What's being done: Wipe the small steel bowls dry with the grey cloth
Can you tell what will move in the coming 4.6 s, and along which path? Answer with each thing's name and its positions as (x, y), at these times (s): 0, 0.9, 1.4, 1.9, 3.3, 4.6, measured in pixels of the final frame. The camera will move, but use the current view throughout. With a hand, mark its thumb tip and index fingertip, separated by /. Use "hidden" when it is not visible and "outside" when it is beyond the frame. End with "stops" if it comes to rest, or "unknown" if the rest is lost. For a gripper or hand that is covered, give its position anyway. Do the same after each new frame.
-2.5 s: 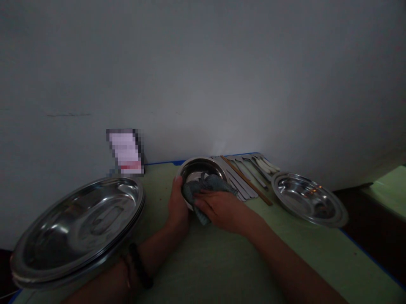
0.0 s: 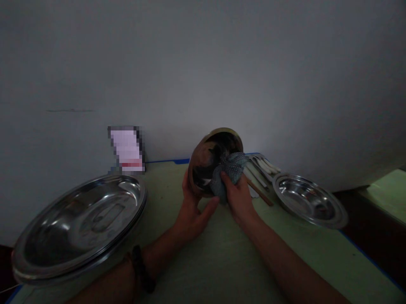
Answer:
small steel bowl: (216, 162) (215, 173) (217, 178) (202, 171) (195, 178) (200, 174)
grey cloth: (228, 173) (231, 173) (236, 168) (223, 179) (211, 186) (212, 181)
right hand: (224, 172)/(224, 166) (230, 170)/(233, 163) (235, 165)/(234, 163) (223, 174)/(219, 172) (211, 181)/(212, 176) (211, 175)/(207, 178)

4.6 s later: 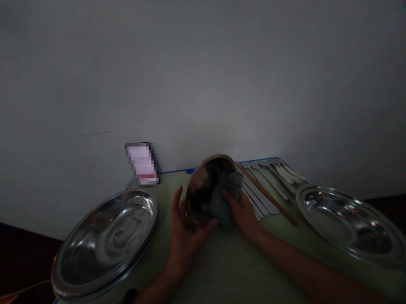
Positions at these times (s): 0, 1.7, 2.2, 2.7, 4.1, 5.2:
small steel bowl: (211, 189) (207, 195) (208, 193) (207, 196) (205, 167) (201, 202)
grey cloth: (225, 196) (224, 199) (229, 196) (225, 199) (228, 163) (217, 165)
left hand: (212, 217)/(180, 188) (201, 213)/(198, 197) (213, 216)/(206, 201) (200, 210)/(184, 189) (186, 168)/(178, 131) (192, 166)/(196, 149)
right hand: (223, 190)/(219, 191) (225, 192)/(223, 184) (233, 185)/(229, 181) (227, 189)/(227, 181) (222, 163)/(231, 167) (214, 172)/(221, 164)

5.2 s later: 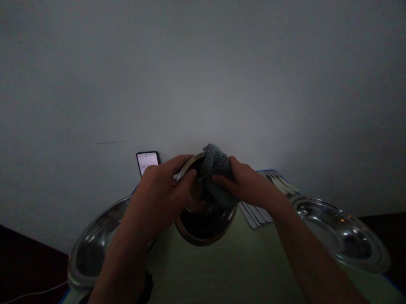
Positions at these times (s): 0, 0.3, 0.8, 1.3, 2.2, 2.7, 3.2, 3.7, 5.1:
small steel bowl: (205, 201) (199, 182) (203, 136) (203, 162) (207, 182) (199, 186) (194, 150) (199, 178) (197, 157)
grey cloth: (218, 171) (220, 161) (226, 145) (236, 134) (214, 152) (211, 153) (218, 155) (222, 157) (213, 172)
left hand: (200, 170)/(203, 156) (186, 161)/(190, 146) (185, 157)/(178, 142) (193, 162)/(193, 169) (202, 164)/(204, 149) (198, 160)/(202, 150) (182, 158)/(165, 139) (178, 154)/(186, 151) (169, 149)/(179, 147)
right hand: (216, 177)/(222, 171) (218, 153)/(222, 161) (221, 151)/(220, 146) (228, 141)/(227, 143) (222, 160)/(211, 143) (213, 156)/(210, 145) (215, 154)/(217, 148) (222, 154)/(223, 141) (201, 197)/(192, 196)

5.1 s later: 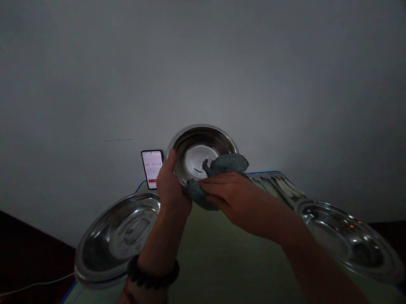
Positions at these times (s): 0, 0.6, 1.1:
small steel bowl: (202, 158) (230, 158) (217, 159)
grey cloth: (219, 173) (218, 177) (205, 178)
left hand: (175, 149)/(185, 147) (205, 157)/(211, 149) (189, 152)/(202, 142)
right hand: (206, 198)/(197, 197) (213, 163)/(211, 152) (201, 186)/(186, 158)

